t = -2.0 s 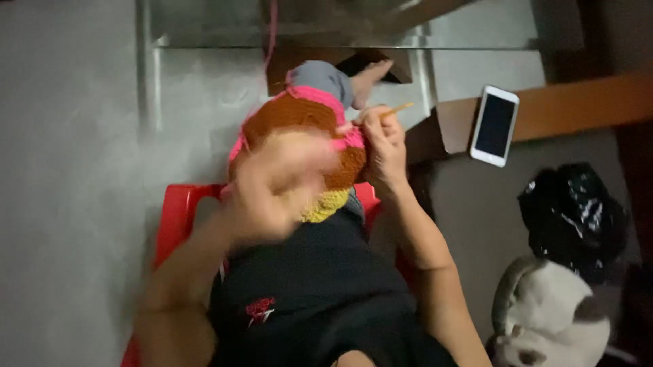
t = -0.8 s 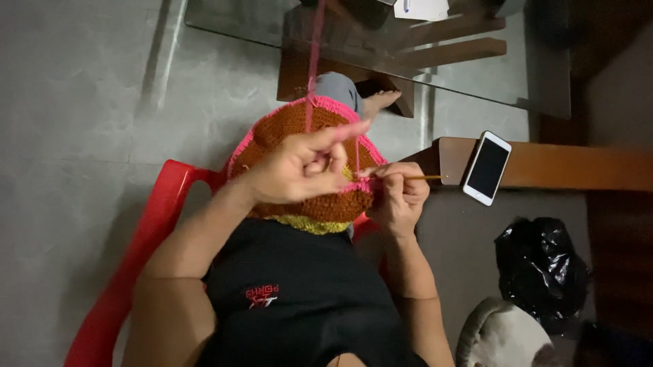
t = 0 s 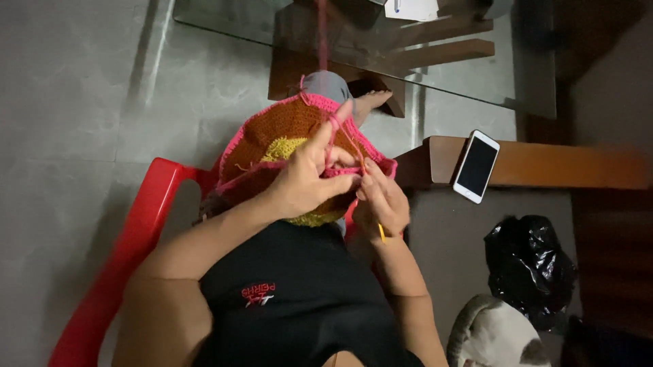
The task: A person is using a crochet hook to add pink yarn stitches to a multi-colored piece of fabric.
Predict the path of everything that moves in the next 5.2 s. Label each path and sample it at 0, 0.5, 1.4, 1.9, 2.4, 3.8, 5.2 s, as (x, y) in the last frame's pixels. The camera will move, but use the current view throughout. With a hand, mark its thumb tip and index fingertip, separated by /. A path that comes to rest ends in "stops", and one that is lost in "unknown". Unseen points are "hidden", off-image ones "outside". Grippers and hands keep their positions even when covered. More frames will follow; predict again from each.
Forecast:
gold crochet hook: (369, 186) (402, 191) (380, 184) (381, 179) (400, 191) (371, 195) (363, 188)
brown, yellow and pink crocheted piece: (304, 160) (294, 160) (291, 159) (291, 160) (288, 159) (292, 161) (293, 161)
pink yarn strand: (322, 63) (315, 65) (323, 71) (330, 72) (311, 71) (321, 69) (317, 70)
left hand: (356, 180)/(342, 99) (349, 184)/(353, 123) (363, 189)/(365, 140) (362, 173)/(361, 131) (350, 174)/(356, 141) (349, 190)/(332, 112) (345, 185)/(350, 119)
right hand: (369, 191)/(367, 184) (408, 194)/(391, 182) (369, 190)/(372, 174) (383, 190)/(376, 172) (410, 203)/(392, 185) (353, 194)/(356, 182) (356, 205)/(357, 189)

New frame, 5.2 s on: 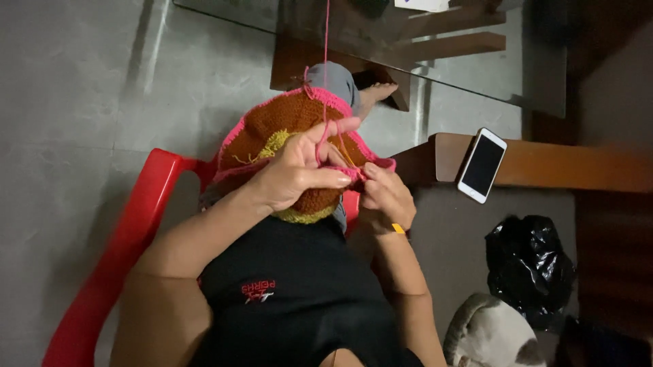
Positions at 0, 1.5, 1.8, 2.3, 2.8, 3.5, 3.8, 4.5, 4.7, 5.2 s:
gold crochet hook: (369, 186) (407, 191) (377, 187) (391, 195) (369, 184) (390, 199) (402, 191) (395, 171) (400, 178) (404, 178)
left hand: (352, 183)/(359, 114) (360, 186)/(365, 125) (354, 174)/(355, 118) (352, 174)/(351, 108) (355, 180)/(359, 118) (332, 176)/(354, 137) (339, 178)/(359, 146) (319, 175)/(352, 135) (351, 180)/(341, 97) (343, 183)/(348, 114)
right hand: (361, 202)/(363, 186) (413, 190)/(395, 186) (367, 186)/(359, 180) (388, 201)/(382, 183) (354, 188)/(361, 179) (403, 209)/(388, 196) (422, 196)/(400, 190) (415, 166)/(393, 168) (394, 178)/(392, 177) (421, 177)/(398, 172)

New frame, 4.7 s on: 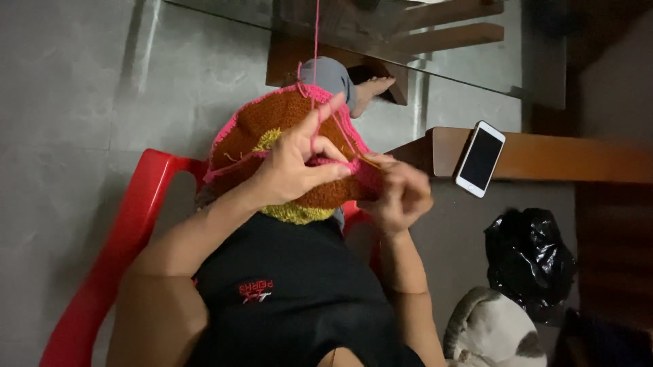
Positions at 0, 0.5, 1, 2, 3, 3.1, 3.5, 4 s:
gold crochet hook: (396, 173) (400, 173) (400, 179) (397, 178) (380, 200) (385, 199) (388, 185) (376, 184)
pink yarn strand: (315, 57) (314, 56) (314, 58) (314, 57) (301, 58) (301, 58) (316, 62) (329, 61)
left hand: (346, 176)/(335, 92) (339, 179)/(343, 108) (338, 168)/(343, 105) (333, 173)/(341, 115) (326, 158)/(333, 124) (328, 156)/(335, 123) (350, 186)/(356, 129) (358, 171)/(359, 133)
right hand: (390, 173)/(388, 172) (418, 172)/(394, 167) (416, 178)/(397, 178) (412, 176)/(394, 174) (385, 218)/(372, 194) (394, 211)/(377, 193) (385, 192)/(377, 175) (367, 190)/(365, 175)

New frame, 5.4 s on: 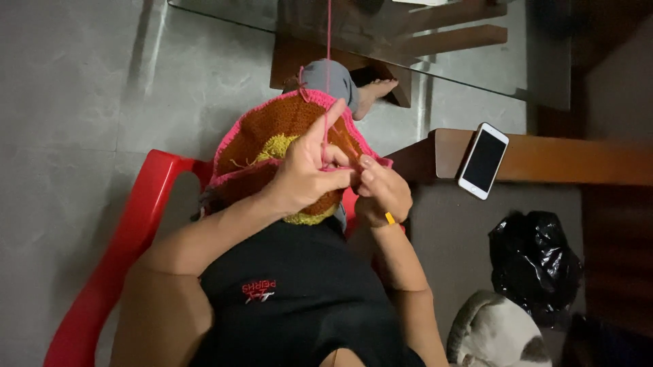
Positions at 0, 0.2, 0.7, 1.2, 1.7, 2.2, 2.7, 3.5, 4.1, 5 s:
gold crochet hook: (367, 173) (389, 189) (398, 197) (388, 195) (401, 196) (398, 178) (377, 183) (405, 175) (366, 197) (406, 180)
left hand: (356, 179)/(339, 101) (353, 175)/(345, 97) (336, 176)/(349, 116) (360, 195)/(361, 116) (336, 191)/(359, 136) (354, 189)/(349, 104) (351, 187)/(343, 106) (341, 184)/(353, 127) (355, 185)/(360, 125) (343, 151)/(362, 124)
right hand: (359, 188)/(357, 177) (388, 196)/(380, 179) (417, 203)/(396, 192) (386, 199)/(380, 185) (415, 200)/(396, 190) (420, 178)/(400, 174) (360, 188)/(362, 180) (429, 174)/(409, 170) (348, 193)/(357, 192) (418, 179)/(400, 171)

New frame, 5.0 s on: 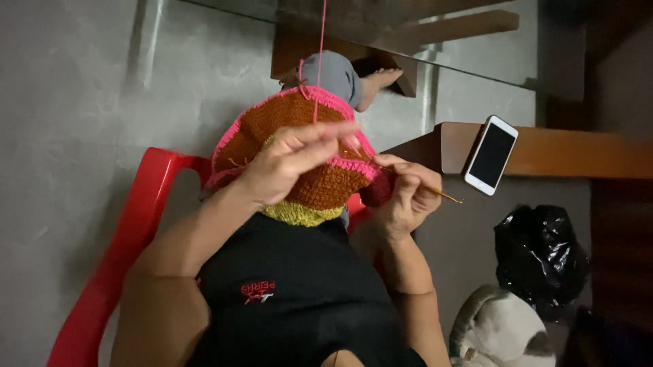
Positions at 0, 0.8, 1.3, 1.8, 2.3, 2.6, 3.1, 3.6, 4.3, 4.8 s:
gold crochet hook: (403, 178) (450, 172) (438, 157) (440, 171) (459, 166) (452, 173) (458, 178) (438, 181) (425, 163) (414, 146)
brown, yellow and pink crocheted piece: (298, 156) (337, 166) (338, 154) (336, 157) (342, 158) (342, 158) (346, 157) (345, 156) (332, 144) (306, 135)
pink yarn strand: (320, 61) (385, 20) (382, 31) (368, 29) (372, 29) (375, 31) (374, 31) (378, 27) (383, 5) outside
left hand: (338, 150)/(357, 122) (406, 152)/(409, 82) (415, 161)/(423, 96) (404, 154)/(408, 87) (399, 150)/(413, 101) (406, 158)/(414, 89) (399, 147)/(412, 93) (414, 148)/(416, 92) (403, 150)/(387, 73) (378, 136)/(344, 48)
right hand: (415, 178)/(397, 170) (464, 180)/(443, 166) (440, 154)/(429, 149) (448, 177)/(433, 162) (482, 169)/(458, 164) (465, 177)/(445, 169) (473, 187)/(449, 174) (440, 173)/(423, 171) (420, 171)/(415, 151) (413, 142)/(404, 125)

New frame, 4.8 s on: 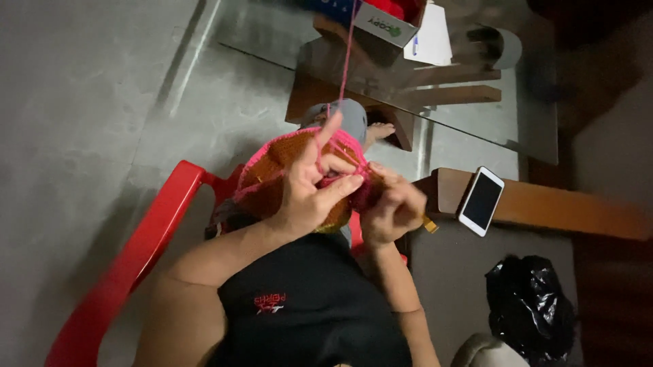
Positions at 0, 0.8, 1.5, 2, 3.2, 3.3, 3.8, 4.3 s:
gold crochet hook: (390, 192) (389, 194) (386, 208) (384, 202) (345, 189) (348, 187) (369, 206) (368, 203)
brown, yellow and pink crocheted piece: (302, 178) (289, 192) stops
pink yarn strand: (347, 63) (329, 73) (320, 80) (321, 82) (324, 76) (324, 75) (321, 77) (319, 80)
left hand: (360, 182)/(334, 116) (335, 184)/(323, 128) (330, 203)/(332, 132) (324, 196)/(329, 140) (334, 186)/(315, 124) (330, 183)/(312, 123) (317, 182)/(317, 124) (310, 185)/(326, 139)
right hand: (387, 188)/(382, 175) (402, 198)/(386, 190) (403, 213)/(386, 209) (399, 200)/(382, 200) (328, 190)/(334, 186) (330, 190)/(337, 181) (372, 206)/(364, 195) (381, 205)/(366, 207)

